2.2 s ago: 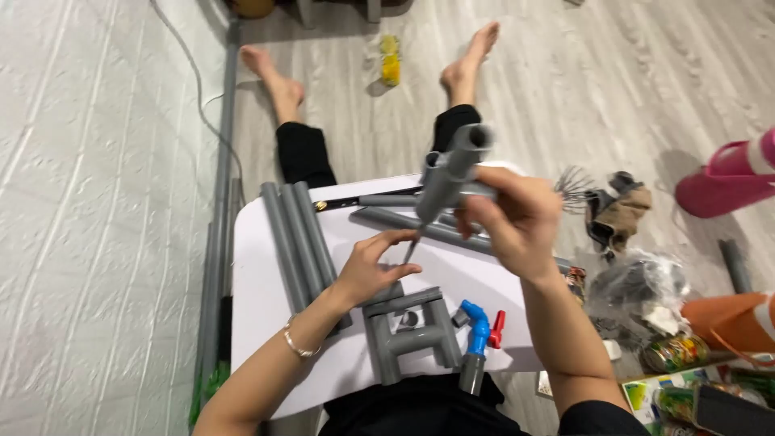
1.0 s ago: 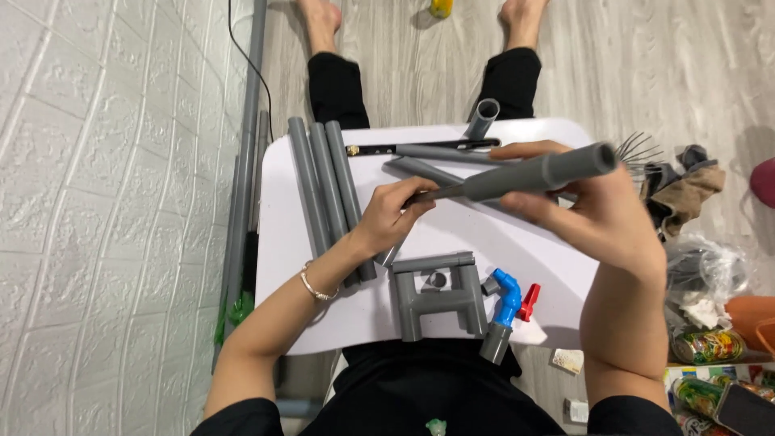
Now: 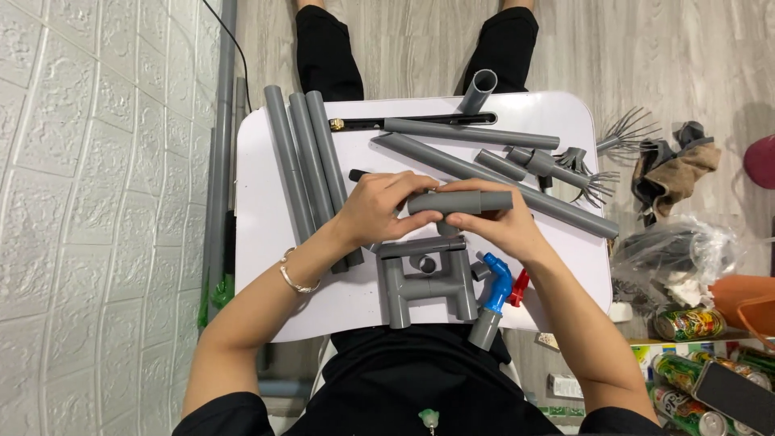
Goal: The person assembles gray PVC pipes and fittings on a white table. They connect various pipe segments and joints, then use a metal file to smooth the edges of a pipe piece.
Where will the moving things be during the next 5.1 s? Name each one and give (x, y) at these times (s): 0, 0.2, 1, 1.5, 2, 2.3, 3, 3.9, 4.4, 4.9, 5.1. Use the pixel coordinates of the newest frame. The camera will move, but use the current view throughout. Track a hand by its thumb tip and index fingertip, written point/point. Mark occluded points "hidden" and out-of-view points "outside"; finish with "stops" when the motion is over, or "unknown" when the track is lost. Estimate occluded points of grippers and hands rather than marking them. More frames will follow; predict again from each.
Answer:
gray PVC tee fitting with short pipe stub: (454, 203) (436, 204) (439, 258) (435, 220) (452, 178) (451, 184) (437, 184) (437, 193) (432, 192) stops
left hand: (441, 213)/(437, 183) (428, 209)/(428, 187) (427, 253)/(425, 246) (416, 198)/(402, 213) (391, 161)/(382, 170) (395, 187)/(392, 175) (394, 179)/(413, 157) (402, 178)/(407, 158) (407, 184)/(409, 166) (412, 186)/(409, 170) (411, 189)/(406, 174)
right hand: (450, 219)/(444, 193) (472, 230)/(461, 222) (458, 279)/(470, 277) (461, 230)/(452, 207) (481, 192)/(497, 194) (480, 195)/(494, 196) (477, 203)/(485, 200) (476, 223)/(473, 212) (470, 216)/(471, 204) (463, 199)/(454, 173) (457, 200)/(448, 177)

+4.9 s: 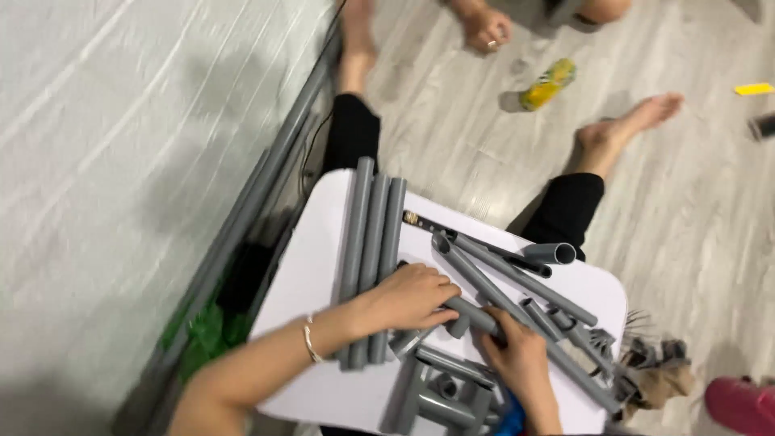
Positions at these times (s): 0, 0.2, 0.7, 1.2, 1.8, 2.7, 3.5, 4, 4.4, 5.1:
left hand: (453, 312)/(453, 292) (450, 315)/(448, 293) (454, 312)/(454, 292) (452, 308)/(453, 287) (454, 308)/(454, 288) (461, 297)/(430, 302) (462, 292)/(436, 289) (458, 296)/(441, 288) (458, 303)/(441, 292) (455, 321)/(450, 295)
right hand: (486, 339)/(488, 310) (479, 335)/(480, 310) (473, 334)/(481, 309) (481, 331)/(484, 307) (479, 329)/(484, 306) (486, 330)/(487, 311) (479, 332)/(485, 312) (519, 318)/(520, 309) (511, 316)/(524, 303) (511, 321)/(520, 304)

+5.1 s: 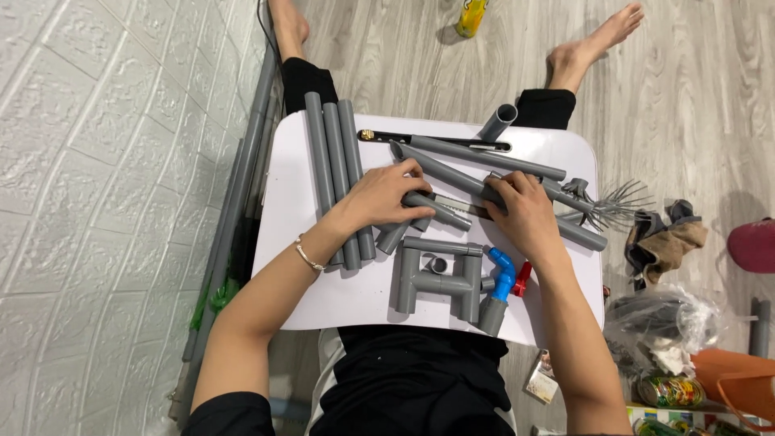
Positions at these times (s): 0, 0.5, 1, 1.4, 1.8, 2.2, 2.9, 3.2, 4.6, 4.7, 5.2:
gray PVC tee fitting with short pipe stub: (432, 210) (430, 204) (431, 202) (425, 190) (422, 183) (419, 184) (411, 186) (413, 184) (413, 193) stops
long gray PVC pipe with slanted tip: (494, 195) (491, 198) (494, 185) (675, 173) (624, 158) (617, 160) (591, 160) (594, 159) (603, 191) (608, 197) (611, 209)
left hand: (432, 212)/(423, 195) (427, 199)/(420, 194) (429, 211)/(423, 195) (422, 200)/(429, 186) (420, 193)/(430, 173) (422, 193)/(432, 171) (430, 192)/(427, 173) (432, 191)/(430, 171) (436, 202)/(424, 183) (435, 203)/(421, 185) (441, 208)/(422, 189)
right hand: (489, 205)/(492, 184) (484, 204)/(485, 183) (489, 194)/(492, 171) (674, 145)/(667, 135) (643, 143)/(612, 135) (629, 146)/(599, 143) (579, 147)/(558, 150) (587, 145)/(557, 150) (598, 169)/(573, 177) (598, 173)/(571, 187) (593, 189)/(571, 205)

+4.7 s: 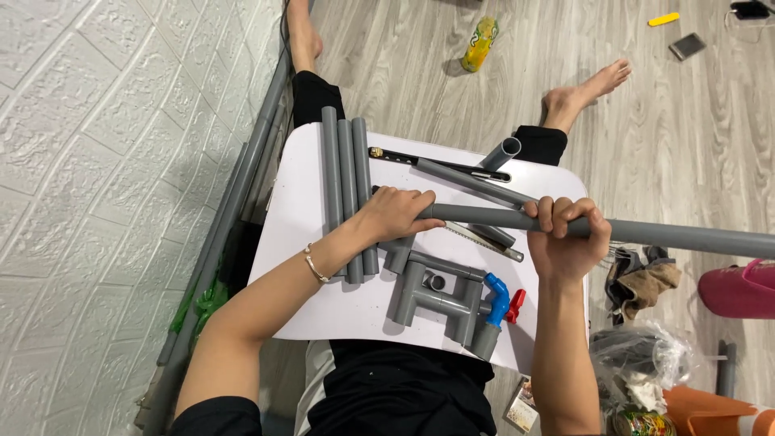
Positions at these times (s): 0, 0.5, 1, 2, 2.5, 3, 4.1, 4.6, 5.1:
gray PVC tee fitting with short pipe stub: (420, 211) (423, 214) (431, 221) (429, 219) (433, 223) (433, 220) (427, 218) (434, 212) (423, 193)
long gray PVC pipe with slanted tip: (615, 230) (619, 239) (616, 235) (611, 247) (623, 238) (628, 255) (490, 242) (486, 242) (477, 237)
left hand: (439, 223)/(426, 205) (444, 228)/(426, 208) (450, 236)/(428, 215) (453, 233)/(431, 210) (451, 236)/(432, 218) (452, 235)/(429, 218) (437, 211)/(442, 196) (436, 208)/(447, 191) (423, 195)/(438, 177)
right hand: (595, 209)/(571, 220) (591, 223)/(571, 236) (611, 218)/(592, 241) (613, 237)/(591, 258) (618, 223)/(598, 243) (617, 242)/(594, 254) (462, 242)/(470, 228) (460, 244)/(468, 229) (463, 246)/(460, 222)

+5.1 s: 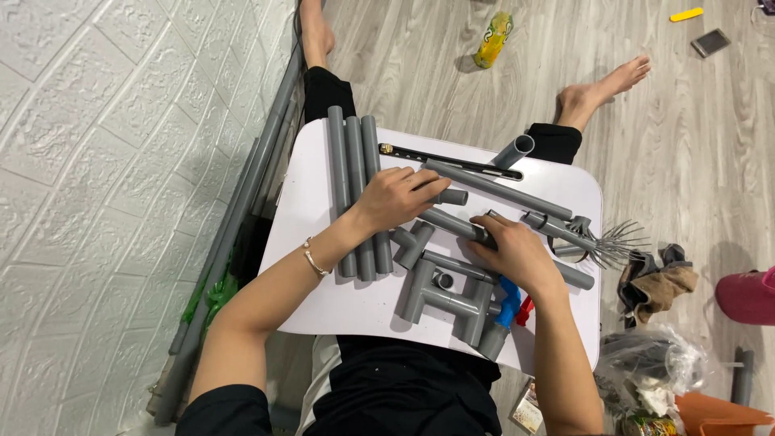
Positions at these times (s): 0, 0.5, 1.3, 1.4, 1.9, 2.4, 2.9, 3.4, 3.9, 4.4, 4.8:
gray PVC tee fitting with short pipe stub: (436, 194) (437, 199) (432, 175) (432, 175) (433, 185) (431, 189) (435, 189) stops
short gray pipe with collar and frayed end: (564, 234) (564, 234) (564, 234) (564, 234) (573, 230) (556, 222) (552, 227) (554, 221) (515, 212) (499, 224) (533, 200)
left hand: (436, 196)/(451, 178) (434, 202)/(455, 185) (434, 182)/(441, 160) (433, 182)/(441, 160) (435, 192)/(440, 171) (429, 196)/(435, 175) (433, 201)/(438, 178) (434, 197)/(437, 176) (434, 197)/(441, 177) (441, 202)/(450, 181) (436, 201)/(443, 177)
right hand: (475, 248)/(472, 223) (478, 247)/(476, 221) (479, 236)/(478, 217) (483, 233)/(481, 215) (515, 222)/(517, 203) (542, 217)/(549, 199) (541, 235)/(550, 213) (544, 229)/(549, 206) (497, 214)/(498, 190) (463, 216)/(462, 193) (521, 198)/(531, 173)

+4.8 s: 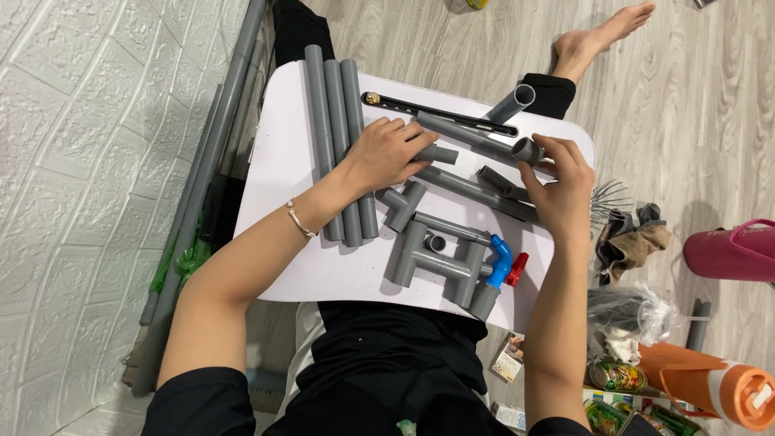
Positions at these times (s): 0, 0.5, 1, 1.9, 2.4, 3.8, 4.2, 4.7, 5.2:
gray PVC tee fitting with short pipe stub: (429, 153) (428, 153) (426, 153) (424, 153) (424, 153) (420, 152) (421, 152) (418, 150) (416, 136)
short gray pipe with collar and frayed end: (542, 163) (526, 190) (525, 187) (528, 180) (531, 179) (518, 177) stops
left hand: (428, 161)/(435, 135) (427, 162)/(434, 136) (426, 163)/(433, 136) (425, 162)/(433, 136) (425, 162)/(432, 137) (421, 161)/(427, 136) (419, 161)/(425, 136) (415, 162)/(429, 135) (415, 150)/(429, 123)
right hand: (520, 160)/(533, 132) (501, 198)/(499, 169) (508, 197)/(517, 171) (507, 177)/(517, 162) (506, 179)/(526, 165) (528, 174)/(529, 156) (557, 178)/(569, 177) (553, 180)/(556, 172) (604, 238)/(601, 230)

